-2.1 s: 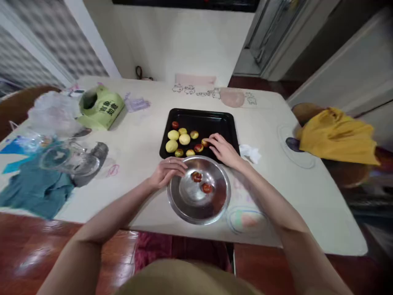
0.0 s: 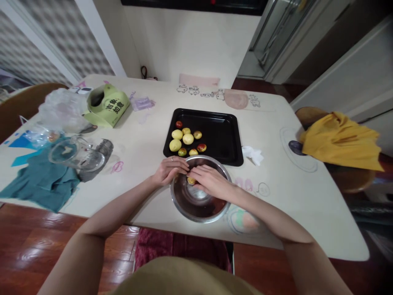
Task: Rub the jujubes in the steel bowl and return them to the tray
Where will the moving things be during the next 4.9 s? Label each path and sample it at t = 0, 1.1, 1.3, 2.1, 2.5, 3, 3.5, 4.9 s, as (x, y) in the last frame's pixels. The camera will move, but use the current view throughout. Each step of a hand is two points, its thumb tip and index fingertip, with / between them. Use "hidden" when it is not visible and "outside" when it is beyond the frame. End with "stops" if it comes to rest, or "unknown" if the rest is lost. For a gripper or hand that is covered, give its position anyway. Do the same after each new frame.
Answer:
olive-green jujube: (182, 152) hidden hidden hidden hidden (175, 157) (191, 178) (191, 185)
left hand: (177, 170)/(188, 175) (184, 156)/(188, 146) (186, 154)/(190, 145) (186, 151)/(188, 145) (184, 158)/(190, 148) (180, 160)/(185, 153) (192, 184)/(202, 169) (193, 195)/(200, 184)
right hand: (192, 186)/(188, 181) (219, 197)/(214, 185) (218, 198)/(213, 186) (219, 197)/(213, 188) stops

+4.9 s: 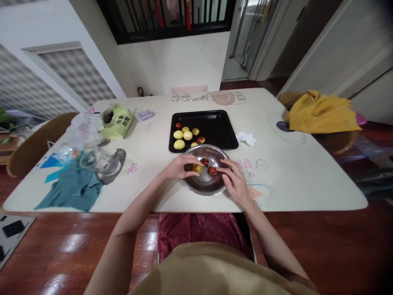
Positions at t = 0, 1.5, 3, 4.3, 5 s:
olive-green jujube: (197, 169) (198, 173) (199, 177) stops
red and yellow mottled jujube: (201, 140) (201, 140) (201, 141) (212, 162) (213, 163)
left hand: (201, 176)/(205, 167) (200, 175)/(203, 174) (199, 168)/(200, 172) stops
right hand: (223, 175)/(215, 171) (223, 174)/(215, 171) (203, 141)/(197, 139) (211, 167)/(204, 162) (212, 165)/(207, 165)

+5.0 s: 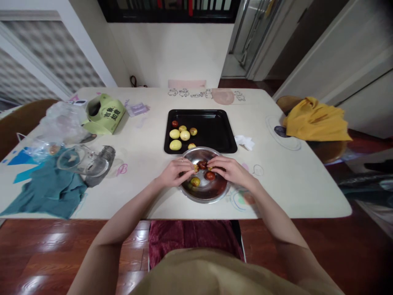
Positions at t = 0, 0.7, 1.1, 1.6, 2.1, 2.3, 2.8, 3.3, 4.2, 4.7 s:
dark red jujube: (175, 124) (175, 124) (173, 122) (174, 121) (203, 172) (202, 178) (201, 173) stops
left hand: (195, 172)/(196, 177) (177, 148)/(182, 144) (175, 124)/(180, 122) (176, 125)/(179, 122) (205, 178)/(211, 171) (204, 184)/(210, 177) (203, 177)/(205, 171) (199, 165)/(200, 166) (189, 165)/(196, 170) (190, 165)/(196, 170)
right hand: (210, 169)/(205, 170) (220, 190)/(213, 183) (220, 188)/(213, 185) (220, 189)/(213, 185) (220, 188)/(213, 186) (220, 188)/(212, 186) (220, 188)/(212, 185) (225, 186)/(216, 184) (199, 143)/(190, 148) (196, 150)/(188, 148)

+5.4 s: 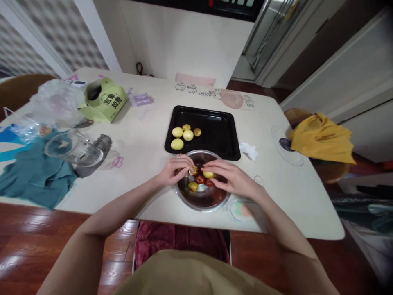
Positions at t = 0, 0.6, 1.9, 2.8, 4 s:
yellow jujube with brown spots: (208, 174) (205, 190) stops
yellow jujube with brown patch: (197, 132) (197, 132) (197, 132) (209, 144) (215, 190)
left hand: (190, 169)/(195, 175) (190, 170)/(194, 175) (192, 141)/(196, 131) (211, 150)/(215, 142) (199, 179)/(206, 181)
right hand: (210, 179)/(200, 173) (208, 192)/(195, 190) (219, 195)/(210, 187) (222, 193)/(216, 187) (214, 194)/(214, 185)

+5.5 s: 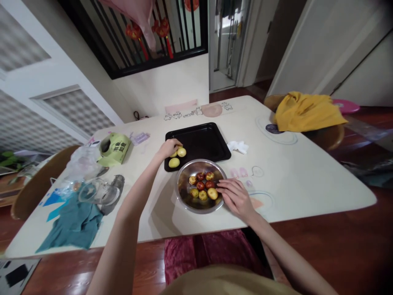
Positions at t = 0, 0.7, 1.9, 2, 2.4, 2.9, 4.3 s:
small yellow-green jujube: (177, 147) (180, 142) (192, 185) stops
left hand: (178, 147)/(182, 146) (183, 144)/(185, 139) (193, 191)/(195, 184) (193, 190)/(195, 184) (191, 190)/(194, 183) (192, 188)/(194, 184) (193, 181)/(198, 175)
right hand: (222, 193)/(214, 191) (223, 194)/(215, 191) (223, 192)/(215, 191) (223, 192)/(215, 191) (223, 192)/(215, 191) (223, 192)/(214, 191) (206, 204)/(199, 194)

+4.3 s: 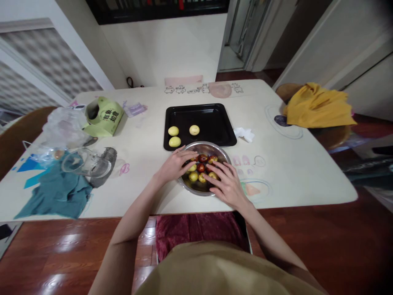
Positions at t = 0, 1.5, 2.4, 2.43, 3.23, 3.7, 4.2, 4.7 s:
large round pale yellow fruit: (194, 130) (197, 135) (201, 160) stops
large oval yellow fruit: (174, 142) (174, 142) (177, 142) (177, 142) (176, 143) (178, 142) (190, 156) (212, 162)
left hand: (196, 163)/(201, 157) (179, 147)/(186, 146) (179, 145)/(182, 140) (179, 145)/(181, 140) (179, 146)/(176, 136) (182, 146)/(177, 137) (194, 164)/(186, 142) (177, 148)/(181, 140)
right hand: (206, 187)/(201, 176) (198, 141)/(190, 134) (204, 162)/(194, 160) (204, 162)/(194, 160) (202, 161)/(193, 156) (196, 154)/(188, 148) (196, 156)/(182, 155) (212, 167)/(207, 157)

